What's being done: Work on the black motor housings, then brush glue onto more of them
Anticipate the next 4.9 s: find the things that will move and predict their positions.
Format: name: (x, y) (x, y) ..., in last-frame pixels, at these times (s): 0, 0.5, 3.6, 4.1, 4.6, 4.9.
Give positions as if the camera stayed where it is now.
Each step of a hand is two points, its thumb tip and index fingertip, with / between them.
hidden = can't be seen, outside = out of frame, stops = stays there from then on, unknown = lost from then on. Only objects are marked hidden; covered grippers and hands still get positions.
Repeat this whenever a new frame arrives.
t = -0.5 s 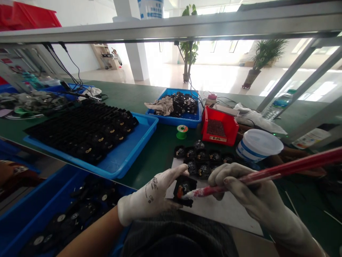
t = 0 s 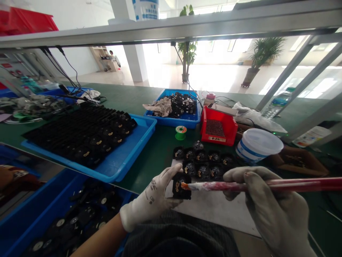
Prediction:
red-handled glue brush: (262, 186) (259, 189) (290, 122) (301, 132) (287, 150) (272, 181)
black motor housing: (182, 186) (181, 182) (179, 166) (179, 166) hidden hidden
black motor housing: hidden hidden (185, 196) (183, 192) (186, 167) (190, 166)
left hand: (180, 201)/(179, 165) (181, 193)/(177, 161) (176, 188)/(194, 189) (181, 205)/(183, 177) (187, 175)/(184, 150) (191, 176)/(188, 151)
right hand: (243, 170)/(233, 181) (247, 173)/(235, 179) (267, 123)/(266, 127) (289, 120)/(285, 122) (283, 137)/(264, 147) (251, 166)/(243, 170)

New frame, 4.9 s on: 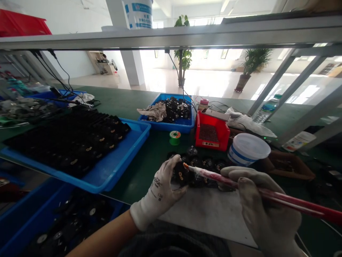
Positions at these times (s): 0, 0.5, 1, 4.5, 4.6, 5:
red-handled glue brush: (259, 192) (255, 197) (277, 166) hidden hidden (273, 175)
black motor housing: (182, 173) (181, 172) (195, 185) (231, 204) stops
black motor housing: hidden hidden hidden (193, 207) (191, 191) (190, 175)
left hand: (183, 183)/(180, 158) (188, 186)/(183, 155) (186, 195)/(200, 167) (187, 209)/(197, 186) (188, 198)/(192, 170) (191, 183)/(189, 154)
right hand: (239, 175)/(231, 180) (234, 182)/(226, 190) (222, 174)/(220, 179) unknown

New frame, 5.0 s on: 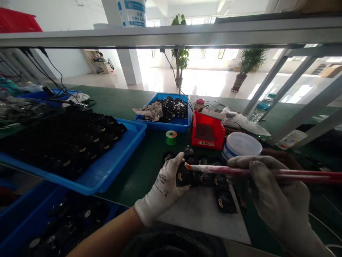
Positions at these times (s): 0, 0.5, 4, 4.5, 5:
red-handled glue brush: (262, 173) (239, 222) hidden hidden (283, 124)
black motor housing: (184, 175) (182, 178) (208, 197) stops
left hand: (186, 182)/(184, 154) (187, 191)/(184, 157) (135, 147)/(135, 144) (91, 137)/(87, 133) (133, 167)/(154, 165)
right hand: (250, 160)/(238, 167) (219, 210)/(212, 212) unknown

